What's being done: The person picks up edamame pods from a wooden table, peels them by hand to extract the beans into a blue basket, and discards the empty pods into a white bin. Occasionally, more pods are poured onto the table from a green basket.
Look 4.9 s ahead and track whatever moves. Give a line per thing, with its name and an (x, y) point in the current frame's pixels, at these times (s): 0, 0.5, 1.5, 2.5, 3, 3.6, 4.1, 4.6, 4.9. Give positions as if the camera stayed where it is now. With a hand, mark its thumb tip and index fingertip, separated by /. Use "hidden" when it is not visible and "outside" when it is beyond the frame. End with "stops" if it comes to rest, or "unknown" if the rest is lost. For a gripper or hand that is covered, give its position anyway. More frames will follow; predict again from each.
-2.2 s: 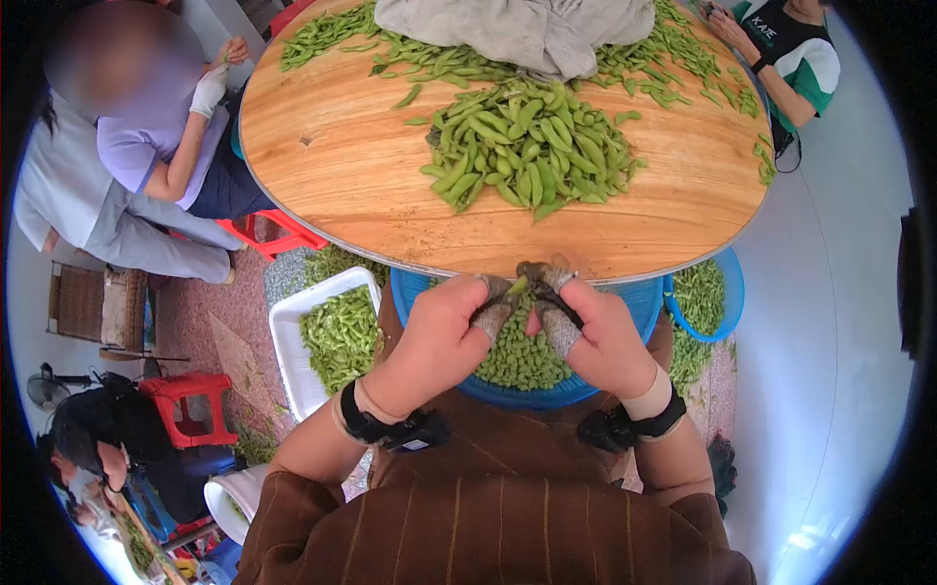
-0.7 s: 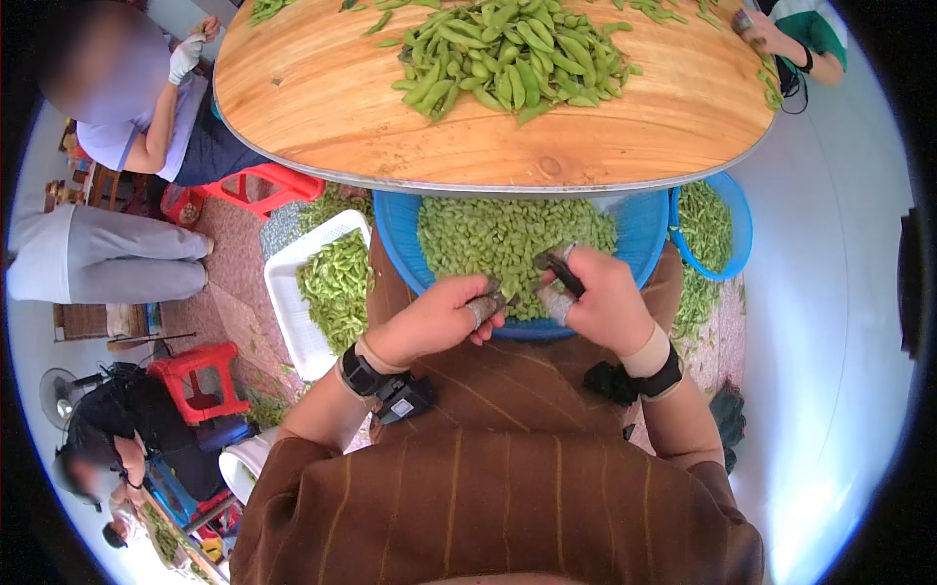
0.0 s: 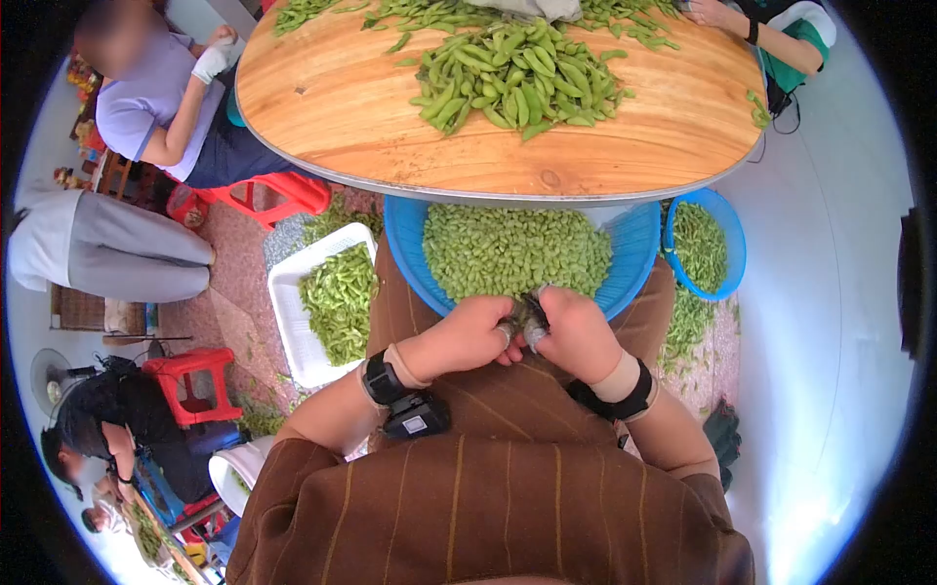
small black cutting tool: (534, 310) (557, 284) (589, 213) (569, 226) (561, 265) (552, 260) (561, 248) (560, 123) (558, 111)
green edamame pod: hidden hidden (544, 169) (537, 206) (530, 237) (516, 247) (514, 243) hidden hidden
left hand: (506, 335)/(524, 337) (355, 322)/(348, 308) (508, 159)/(522, 139) (517, 244)/(521, 237) (507, 260)/(504, 266) (495, 267)/(504, 279) (489, 271)/(508, 264) (348, 275)/(342, 244) (385, 265)/(383, 230)
right hand: (539, 326)/(546, 312) (563, 298)/(561, 281) (568, 220)/(562, 220) (558, 246)/(549, 236) (554, 256)/(531, 241) (533, 274)/(532, 267) (557, 267)/(568, 254) (550, 140)/(557, 120) (552, 130)/(561, 116)

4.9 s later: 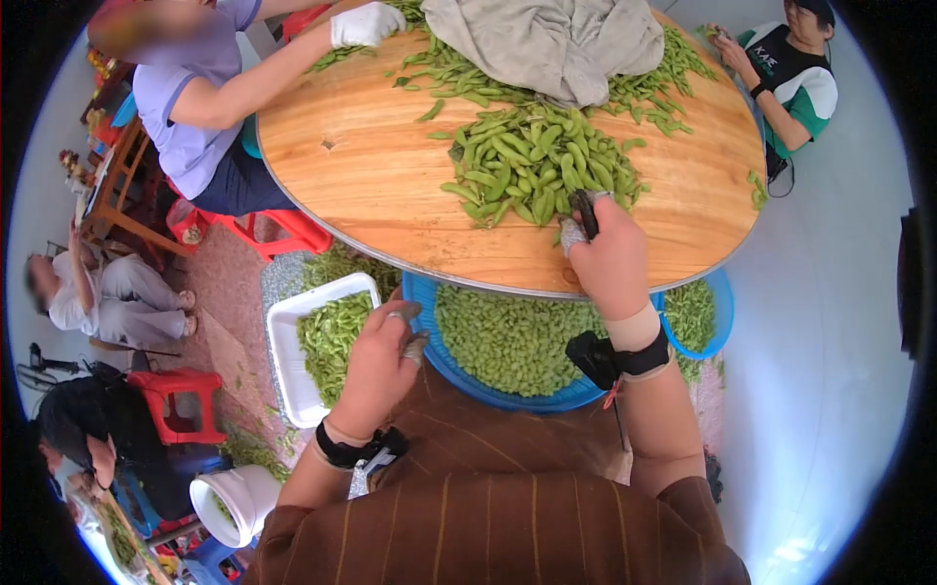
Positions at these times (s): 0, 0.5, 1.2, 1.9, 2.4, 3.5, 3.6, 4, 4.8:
small black cutting tool: (586, 214) (593, 327) (572, 341) (573, 347) (579, 372) (565, 343) (553, 355) (550, 345) (534, 193)
green edamame pod: hidden (547, 329) (542, 328) (547, 337) (549, 349) (511, 358) (523, 359) (521, 355) (376, 331)
left hand: (409, 341)/(410, 308) (536, 341)/(540, 352) (525, 346)/(534, 332) (534, 362)/(532, 356) (527, 347)/(532, 367) (502, 368)/(505, 370) (500, 357)/(497, 355) (509, 374)/(512, 371) (353, 340)/(348, 339)
right hand: (578, 231)/(588, 219) (566, 340)/(570, 312) (561, 362)/(552, 332) (568, 350)/(551, 337) (574, 361)/(557, 352) (562, 354)/(564, 338) (554, 360)/(558, 347) (532, 361)/(537, 362) (513, 203)/(534, 200)

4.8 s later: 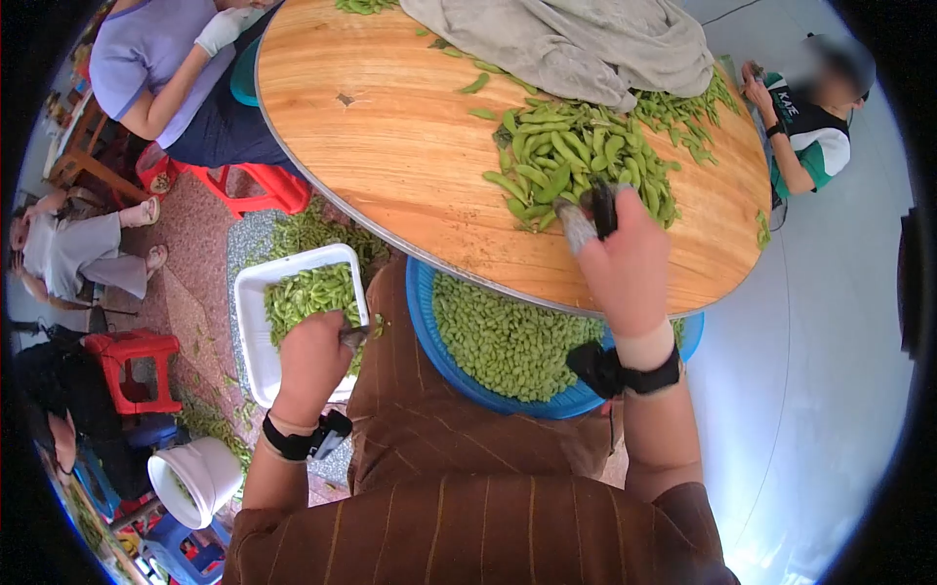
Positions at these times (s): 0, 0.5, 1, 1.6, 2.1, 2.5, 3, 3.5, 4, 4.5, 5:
small black cutting tool: (603, 211) (618, 346) (605, 352) (610, 380) (593, 368) (576, 362) (571, 369) (572, 351) (573, 243) (600, 332) (610, 353)
green edamame pod: hidden hidden (576, 325) (584, 356) (570, 353) (554, 366) (478, 354) (410, 340) hidden hidden hidden
green edamame pod: hidden hidden hidden hidden hidden hidden hidden hidden hidden (561, 286) (583, 329)
left hand: (348, 333)/(343, 331) (567, 310)/(583, 319) (561, 347)/(574, 333) (563, 388)/(566, 376) (560, 370)/(552, 376) (530, 370)/(535, 372) (532, 400)/(525, 405) (403, 360)/(395, 351) (441, 345)/(435, 338) (563, 312)/(574, 314) (562, 352)/(574, 349)
right hand: (578, 217)/(601, 218) (586, 330)/(605, 306) (590, 379)/(587, 341) (602, 386)/(587, 364) (586, 382)/(575, 362) (566, 376)/(581, 359) (555, 385)/(560, 378) (555, 364)/(564, 351) (553, 257)/(569, 239) (573, 339)/(585, 313) (600, 365)/(592, 330)

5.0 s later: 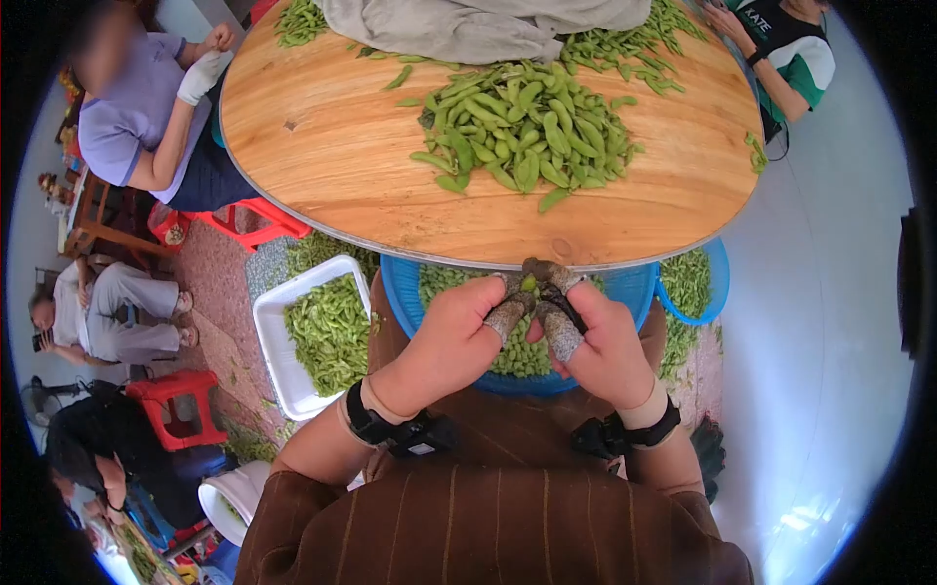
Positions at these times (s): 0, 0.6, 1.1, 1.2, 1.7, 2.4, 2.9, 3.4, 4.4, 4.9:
small black cutting tool: (564, 307) (556, 320) (576, 326) (564, 324) (558, 337) (561, 183) (593, 307) (584, 310) (555, 323) (580, 323)
green edamame pod: (529, 285) (529, 315) (533, 337) (534, 338) hidden hidden hidden hidden hidden hidden
green edamame pod: hidden hidden hidden hidden hidden hidden hidden (548, 287) (531, 313) (539, 336)
left hand: (511, 313)/(526, 309) (507, 341)/(500, 327) (517, 346)/(530, 356) (508, 353)/(530, 356) (489, 359)/(505, 335) (357, 341)/(363, 312) (518, 280)/(533, 283) (513, 312)/(529, 318) (502, 330)/(498, 323) (534, 350)/(530, 360)
right hand: (555, 321)/(537, 284) (546, 337)/(533, 330) (552, 346)/(550, 318) (552, 339)/(558, 311) (544, 362)/(550, 346) (554, 208)/(574, 198) (573, 321)/(573, 297) (565, 326)/(560, 301) (549, 338)/(533, 330) (556, 329)/(560, 338)

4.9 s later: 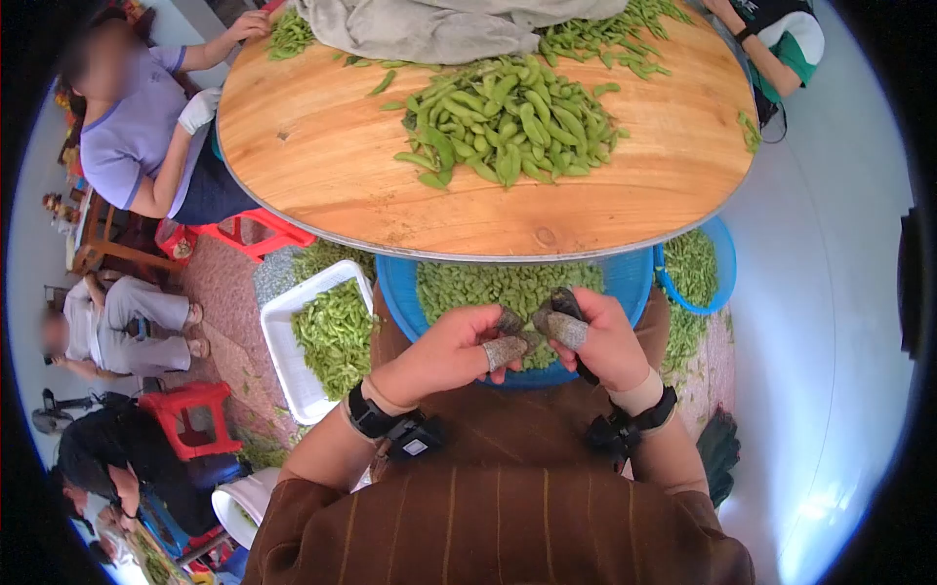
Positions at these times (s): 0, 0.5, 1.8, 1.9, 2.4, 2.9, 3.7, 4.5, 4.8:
small black cutting tool: (568, 312) (571, 328) (559, 274) (567, 263) (550, 307) (533, 319) (521, 335) (540, 164) (570, 174)
green edamame pod: hidden hidden (498, 250) (476, 247) (518, 295) (510, 310) (489, 337) hidden hidden
left hand: (521, 341)/(518, 351) (528, 317)/(529, 327) (498, 273)/(517, 268) (478, 271)/(498, 265) (487, 315)/(499, 315) (485, 310)/(489, 336) (476, 335)/(480, 345) (333, 324)/(320, 325) (391, 315)/(392, 301)
right hand: (544, 319)/(549, 328) (556, 306)/(551, 308) (529, 295)/(537, 270) (545, 287)/(542, 269) (553, 337)/(537, 326) (528, 335)/(508, 318) (514, 354)/(521, 334) (520, 179)/(535, 163) (547, 189)/(559, 183)

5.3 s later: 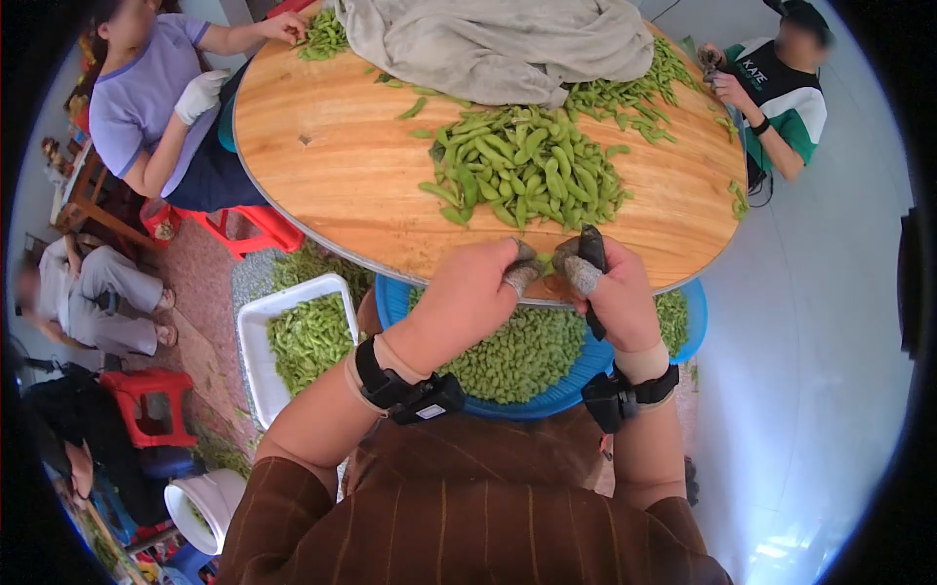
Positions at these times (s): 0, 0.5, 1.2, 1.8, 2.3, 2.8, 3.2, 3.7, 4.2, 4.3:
small black cutting tool: (591, 263) (589, 273) (567, 343) (564, 357) (531, 350) (532, 257) (572, 285) (569, 318) (558, 357) (546, 348)
green edamame pod: (543, 265) (550, 255) (541, 320) (535, 348) (508, 357) (359, 340) hidden hidden hidden hidden
green edamame pod: hidden hidden (513, 249) (513, 249) (513, 249) (509, 242) (518, 265) (530, 295) (526, 341) (517, 335)
left hand: (512, 279)/(524, 259) (510, 272)/(521, 251) (508, 342)/(529, 328) (512, 343)/(526, 350) (492, 357)/(495, 366) (341, 338)/(337, 326) (498, 288)/(519, 262) (513, 323)/(518, 302) (522, 368)/(532, 357) (511, 361)/(512, 348)
right hand: (567, 262)/(563, 259) (567, 283)/(570, 265) (555, 364)/(553, 349) (544, 372)/(540, 343) (520, 365)/(523, 349) (537, 263)/(539, 245) (550, 300)/(555, 278) (563, 340)/(546, 313) (556, 357)/(537, 344) (541, 354)/(525, 346)

